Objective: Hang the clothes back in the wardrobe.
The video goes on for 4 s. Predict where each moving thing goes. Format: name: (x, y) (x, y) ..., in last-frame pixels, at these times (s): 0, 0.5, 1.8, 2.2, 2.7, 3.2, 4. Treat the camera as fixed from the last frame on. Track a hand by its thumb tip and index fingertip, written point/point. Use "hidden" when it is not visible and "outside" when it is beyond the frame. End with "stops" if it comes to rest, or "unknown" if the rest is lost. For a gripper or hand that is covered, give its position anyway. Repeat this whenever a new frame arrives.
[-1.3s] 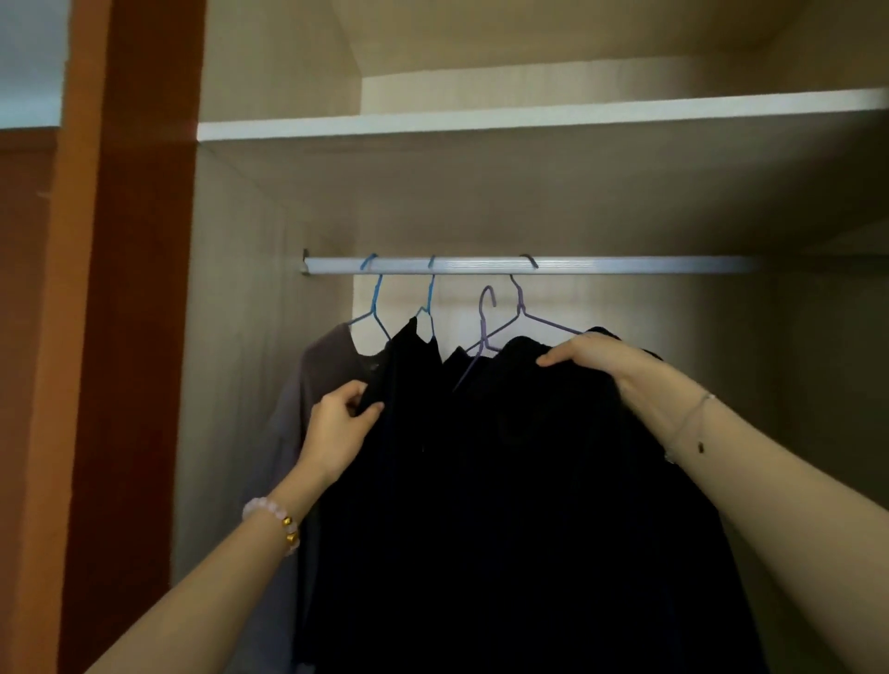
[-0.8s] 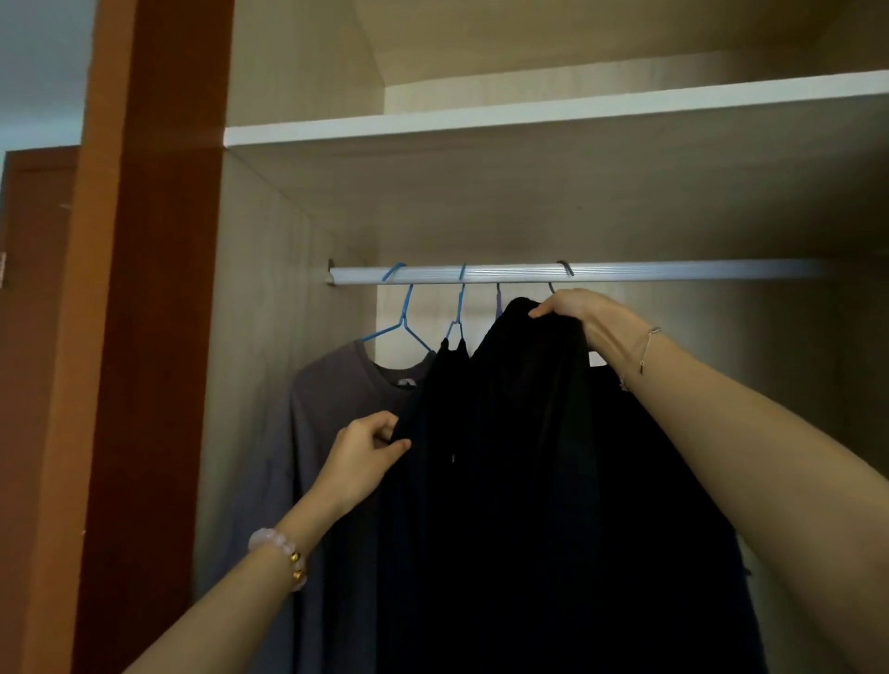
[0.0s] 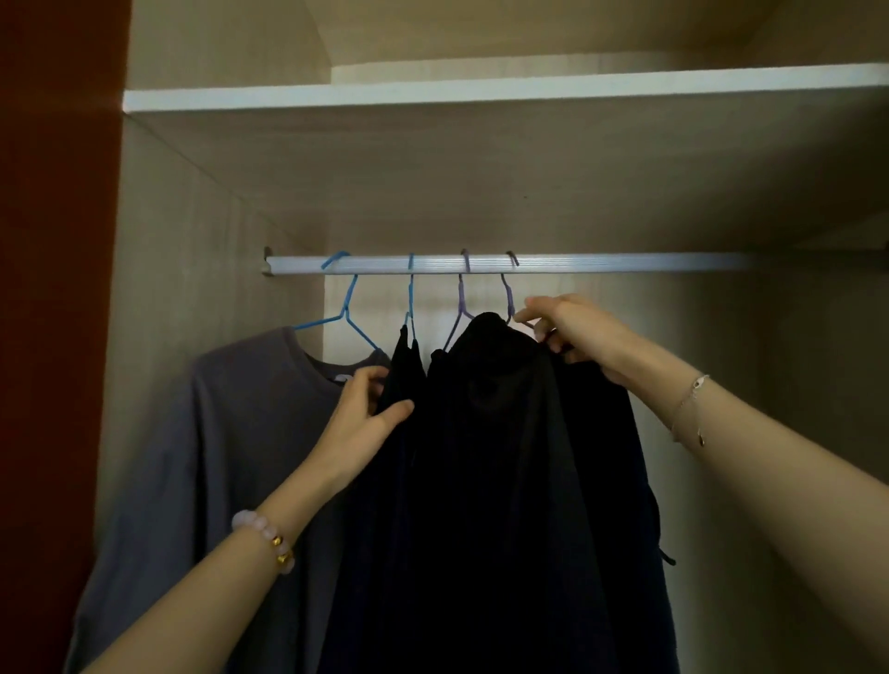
black jacket with white stripe on purple hanger: (500, 500) (522, 490) (637, 494) (626, 489) (554, 481) (543, 483) (582, 491)
black T-shirt on blue hanger: (386, 514) (408, 492) (444, 430) (444, 430) (393, 476) (418, 476) (436, 482)
navy hoodie on purple hanger: (618, 507) (634, 487) (748, 498) (807, 507) (715, 425) (715, 425) (745, 512)
left hand: (412, 400)/(395, 369) (436, 337)/(423, 301) (598, 378)/(613, 362) (593, 336)/(572, 313) (417, 319)/(394, 294) (429, 341)/(425, 359) (552, 348)/(523, 328)
right hand: (524, 305)/(511, 322) (567, 335)/(571, 322) (743, 356)/(731, 347) (739, 344)/(756, 309) (525, 320)/(552, 286) (532, 335)/(538, 342) (683, 374)/(688, 337)

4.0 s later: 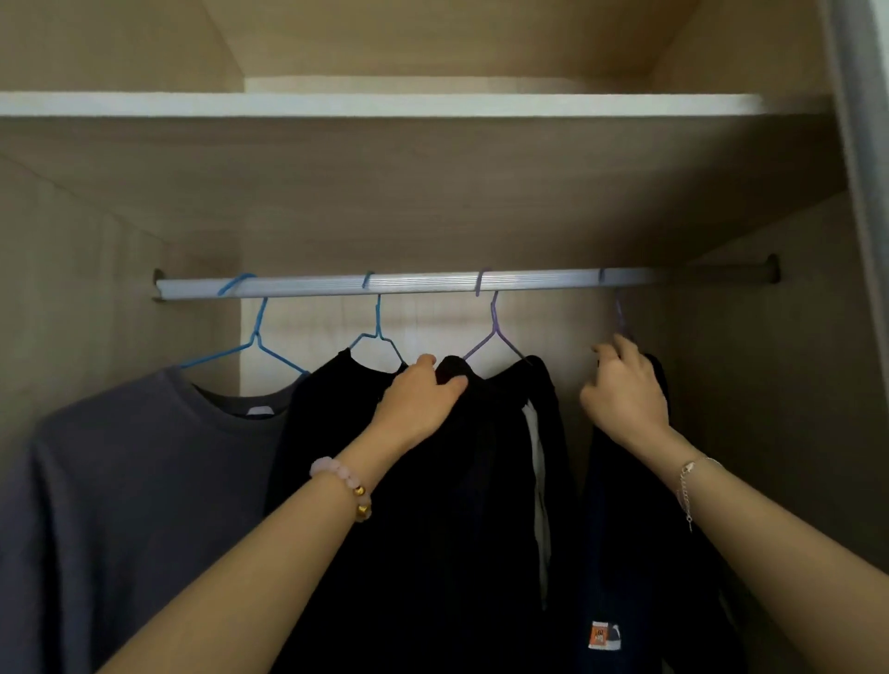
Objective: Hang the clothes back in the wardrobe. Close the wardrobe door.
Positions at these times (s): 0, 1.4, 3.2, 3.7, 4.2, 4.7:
black jacket with white stripe on purple hanger: (493, 521) (515, 522) (539, 625) hidden hidden hidden
navy hoodie on purple hanger: (639, 535) (646, 511) (679, 635) hidden hidden hidden
white sliding wardrobe door: (867, 139) hidden outside (691, 580) outside hidden
left hand: (461, 371)/(436, 349) (495, 400)/(479, 367) unknown
right hand: (591, 390)/(597, 353) (625, 393)/(642, 342) outside outside outside outside

